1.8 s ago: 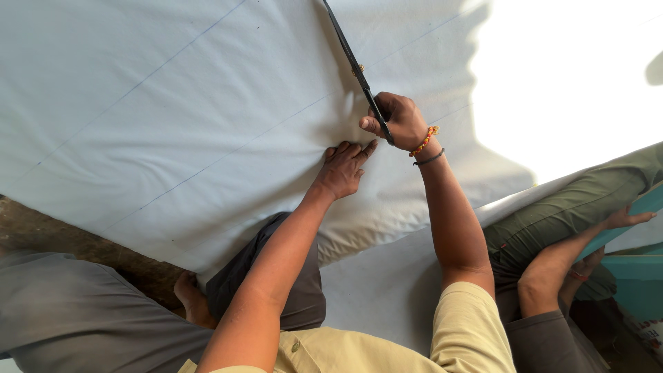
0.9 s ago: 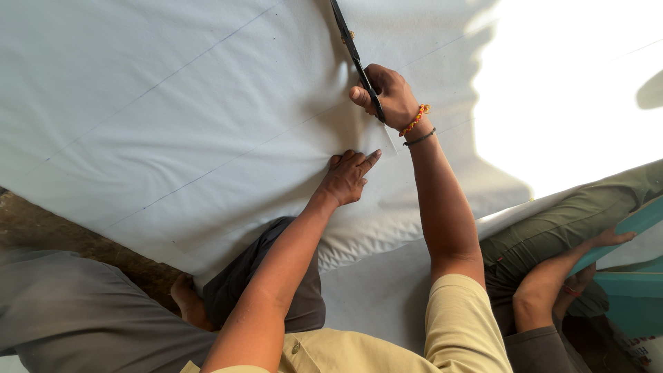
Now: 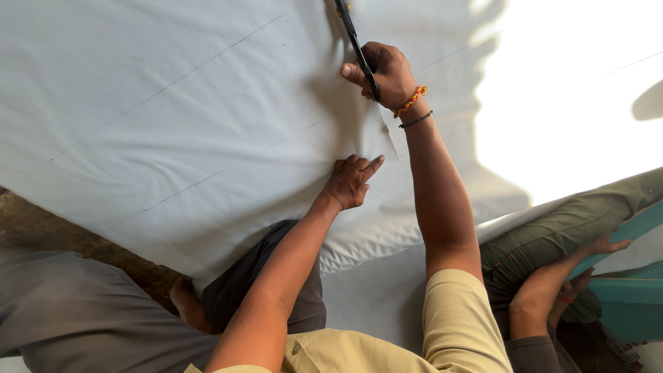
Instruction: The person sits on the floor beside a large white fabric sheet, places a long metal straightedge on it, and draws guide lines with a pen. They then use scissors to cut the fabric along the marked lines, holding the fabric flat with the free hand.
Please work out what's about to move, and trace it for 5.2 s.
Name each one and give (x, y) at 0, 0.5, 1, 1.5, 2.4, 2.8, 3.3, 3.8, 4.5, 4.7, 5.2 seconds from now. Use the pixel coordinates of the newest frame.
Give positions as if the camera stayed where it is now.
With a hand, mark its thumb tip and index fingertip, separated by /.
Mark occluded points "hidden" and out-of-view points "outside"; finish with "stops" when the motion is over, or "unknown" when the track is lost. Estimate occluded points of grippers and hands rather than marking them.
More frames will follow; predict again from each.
large black scissors: (347, 19) (346, 17) outside outside outside outside outside outside outside outside outside
left hand: (364, 186)/(379, 158) (275, 26)/outside (285, 27)/outside (285, 27)/outside (285, 33)/outside (287, 33)/outside (286, 30)/outside (287, 27)/outside (290, 32)/outside (291, 33)/outside (293, 36)/outside
right hand: (340, 70)/(365, 75) (342, 71)/(364, 77) (337, 43)/(359, 54) (331, 50)/(359, 58) (314, 20)/(348, 34) outside/(338, 10) outside/(337, 0) outside outside outside outside

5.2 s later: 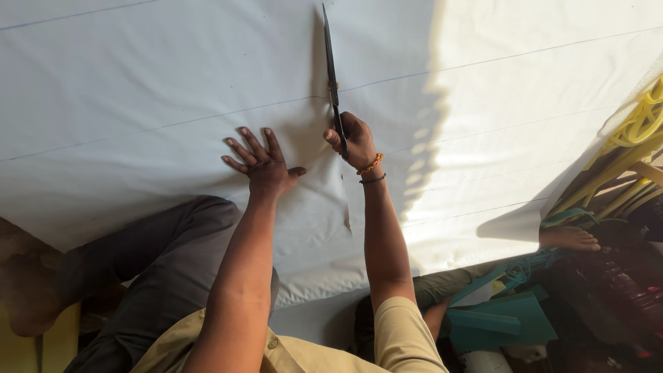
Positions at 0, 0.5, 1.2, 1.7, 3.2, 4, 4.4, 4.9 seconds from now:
large black scissors: (334, 88) (331, 65) (324, 34) outside outside outside outside outside
left hand: (305, 169)/(264, 127) (304, 170)/(264, 129) (304, 170)/(266, 131) (305, 169)/(267, 131) (303, 168)/(265, 130) (253, 54)/(241, 39) outside outside
right hand: (322, 131)/(336, 133) (319, 112)/(336, 116) (314, 85)/(331, 93) (311, 56)/(330, 69) outside outside outside outside

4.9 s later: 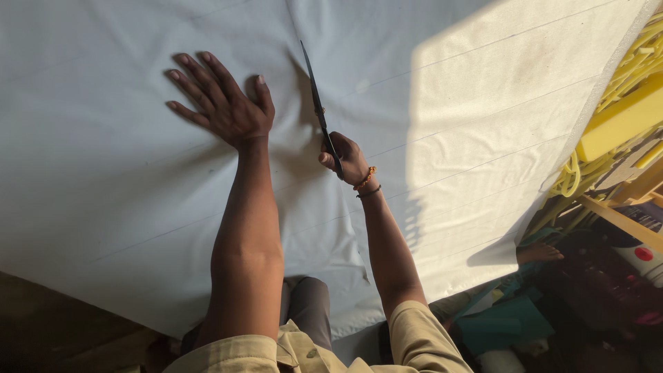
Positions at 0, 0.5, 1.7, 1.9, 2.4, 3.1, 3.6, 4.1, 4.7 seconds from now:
large black scissors: (319, 110) (322, 112) (309, 53) (310, 54) (307, 35) outside outside outside outside
right hand: (318, 160)/(328, 155) (318, 155)/(330, 155) (309, 107)/(317, 107) (307, 105)/(320, 108) (304, 90)/(317, 94) (297, 48)/(308, 57) (285, 8)/(302, 27) outside outside

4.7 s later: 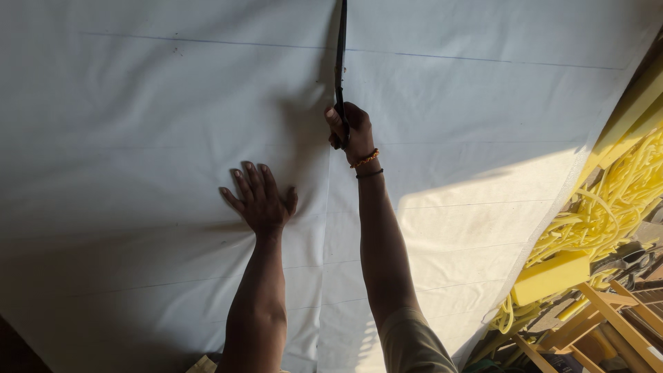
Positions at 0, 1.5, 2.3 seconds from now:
large black scissors: (340, 69) outside outside
right hand: (327, 107)/(334, 123) outside/(338, 22) outside

